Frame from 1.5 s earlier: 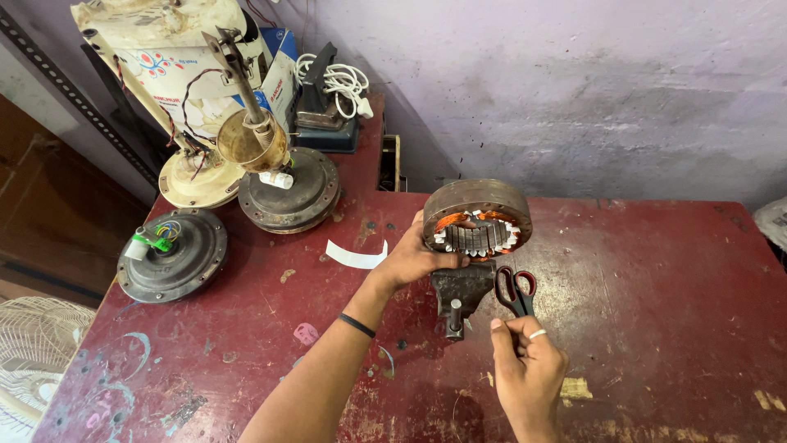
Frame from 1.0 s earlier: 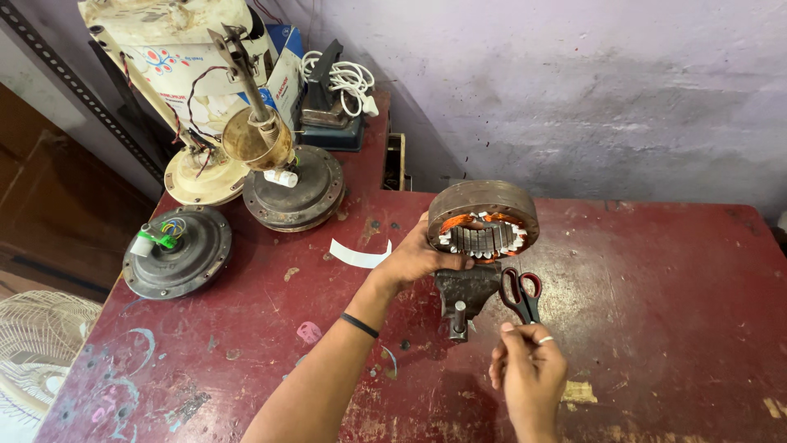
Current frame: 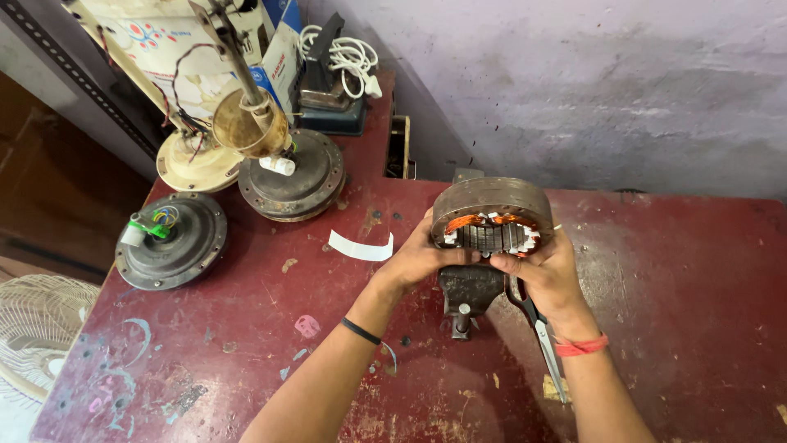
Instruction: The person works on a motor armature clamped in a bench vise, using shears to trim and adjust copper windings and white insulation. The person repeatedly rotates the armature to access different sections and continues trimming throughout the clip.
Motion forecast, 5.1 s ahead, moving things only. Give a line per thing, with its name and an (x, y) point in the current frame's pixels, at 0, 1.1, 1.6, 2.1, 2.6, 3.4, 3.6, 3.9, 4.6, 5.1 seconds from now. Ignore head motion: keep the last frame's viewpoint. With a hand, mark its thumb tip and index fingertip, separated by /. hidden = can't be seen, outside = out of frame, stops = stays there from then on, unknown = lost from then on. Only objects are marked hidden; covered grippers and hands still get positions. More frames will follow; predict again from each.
left hand: (473, 259)/(468, 211) (472, 260)/(465, 200) (474, 264)/(461, 198) (473, 260)/(467, 203) (470, 261)/(469, 204) (486, 264)/(480, 205) (484, 267)/(484, 213) (484, 264)/(482, 206) (481, 260)/(473, 204) (483, 259)/(473, 200)
right hand: (495, 260)/(508, 210) (501, 281)/(518, 265) (501, 292)/(507, 291) (494, 254)/(523, 204) (493, 264)/(527, 233) (498, 286)/(510, 278) (509, 263)/(546, 213) (506, 257)/(505, 216) (496, 252)/(505, 216) (495, 261)/(527, 215)

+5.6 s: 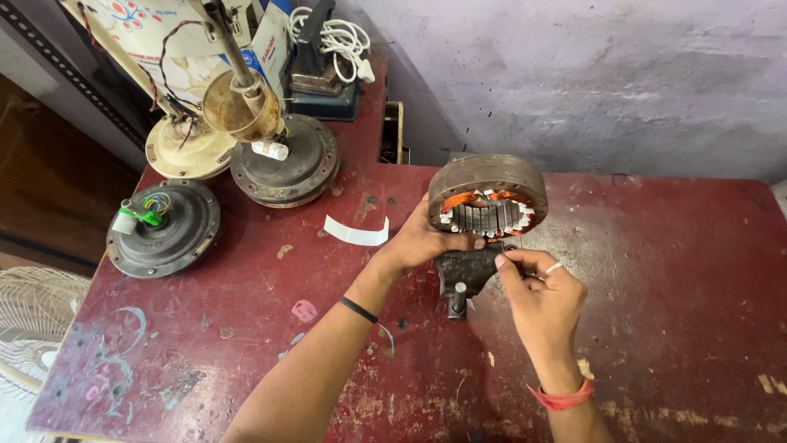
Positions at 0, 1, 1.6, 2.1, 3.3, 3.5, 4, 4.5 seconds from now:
black and red scissors: (532, 306) (532, 306) (532, 306) (532, 306) (594, 280) (697, 341) (542, 330) (541, 324)
left hand: (479, 246)/(478, 198) (477, 251)/(482, 205) (473, 246)/(479, 208) (468, 246)/(476, 206) (488, 237)/(474, 172) (486, 249)/(491, 204) stops
right hand: (503, 262)/(507, 255) (483, 373)/(486, 365) (486, 241)/(499, 193) (489, 244)/(501, 195) (561, 328)/(556, 321) (592, 313)/(593, 303) (502, 275)/(508, 268) (506, 271)/(510, 264)

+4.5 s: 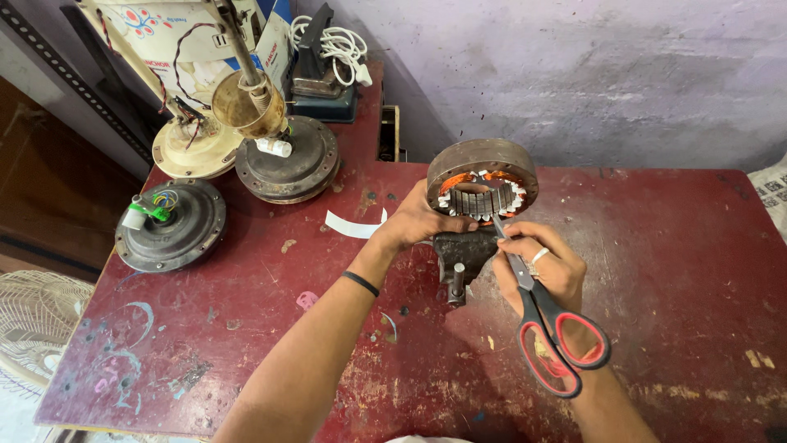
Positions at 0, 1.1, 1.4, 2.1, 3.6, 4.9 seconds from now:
black and red scissors: (534, 298) (524, 300) (523, 297) (523, 301) (509, 291) (503, 291)
right hand: (500, 250)/(503, 242) (499, 245)/(501, 244) (501, 246)/(503, 244) (498, 245)/(501, 247) (492, 236)/(494, 237) (476, 360)/(508, 325)

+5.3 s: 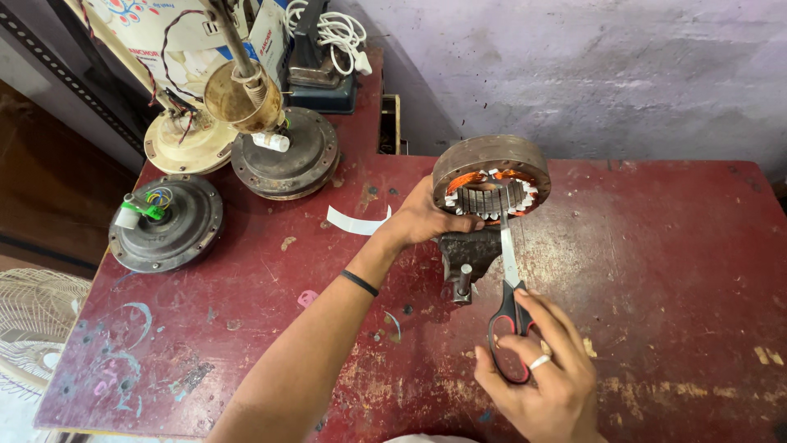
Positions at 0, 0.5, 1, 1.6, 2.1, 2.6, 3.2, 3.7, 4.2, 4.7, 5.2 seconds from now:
black and red scissors: (512, 293) (515, 272) (515, 259) (548, 304) (507, 297) (505, 294) (484, 290) (473, 288) (465, 274) (487, 281) (483, 291)
left hand: (475, 227)/(488, 187) (474, 226)/(486, 183) (476, 226)/(485, 185) (475, 221)/(471, 182) (469, 229)/(474, 190) (468, 226)/(472, 190) (469, 229)/(472, 191) (469, 228)/(471, 190) (470, 225)/(468, 174) (468, 228)/(470, 181) (472, 228)/(471, 185)
right hand: (486, 350)/(507, 340) (501, 354)/(535, 265) (509, 358)/(543, 340) (548, 362)/(550, 281) (498, 342)/(500, 263) (499, 341)/(503, 265) (466, 337)/(486, 263) (451, 330)/(478, 258) (440, 312)/(470, 241) (469, 307)/(479, 245) (474, 334)/(491, 268)

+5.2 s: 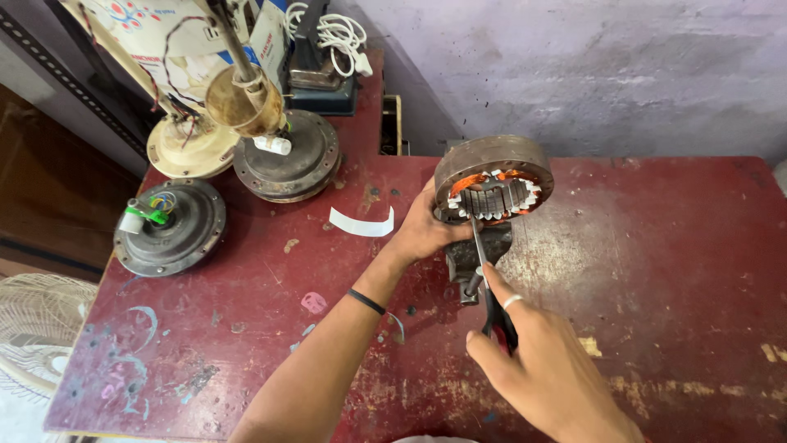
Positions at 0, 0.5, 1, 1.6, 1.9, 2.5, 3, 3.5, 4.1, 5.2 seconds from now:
black and red scissors: (491, 295) (619, 300) (567, 299) stops
left hand: (479, 230)/(478, 186) (482, 232)/(484, 187) (478, 231)/(478, 177) (481, 228)/(476, 180) (484, 228)/(479, 174) (480, 231)/(461, 158) (475, 230)/(473, 172) (477, 226)/(485, 186) (481, 228)/(486, 193) (477, 222)/(481, 189)
right hand: (481, 339)/(499, 271) (593, 322)/(631, 284) (541, 253)/(575, 185) (499, 225)/(501, 180) (501, 228)/(503, 179) (499, 230)/(506, 177) (498, 223)/(517, 167) (506, 226)/(514, 220) (525, 311)/(522, 308) (505, 248)/(505, 245)

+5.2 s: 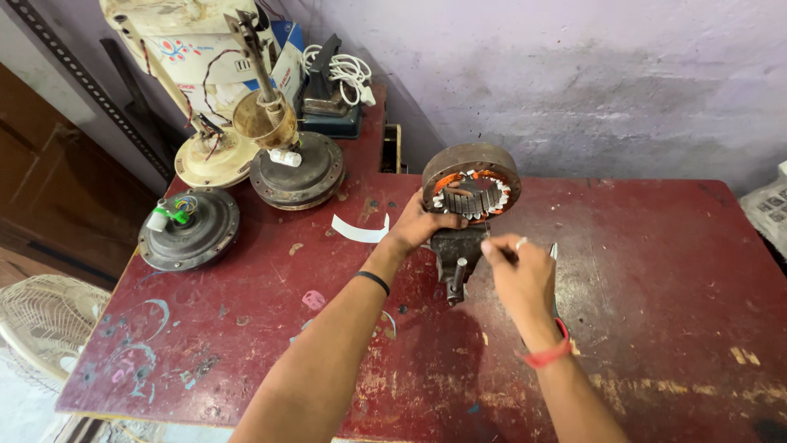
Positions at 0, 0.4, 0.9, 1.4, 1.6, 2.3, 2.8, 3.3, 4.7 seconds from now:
left hand: (462, 226)/(466, 197) (466, 228)/(467, 196) (473, 266)/(487, 241) (484, 254)/(481, 247) (472, 237)/(466, 233) (421, 142)/(462, 173) (425, 156)/(453, 175) (425, 220)/(446, 189) (462, 230)/(456, 185)
right hand: (486, 248)/(488, 247) (492, 364)/(493, 370) (488, 375)/(491, 378) (515, 290)/(514, 285) (506, 224)/(515, 222) (488, 202)/(490, 215) (467, 237)/(477, 226) (466, 233)/(471, 225) (480, 224)/(484, 222)

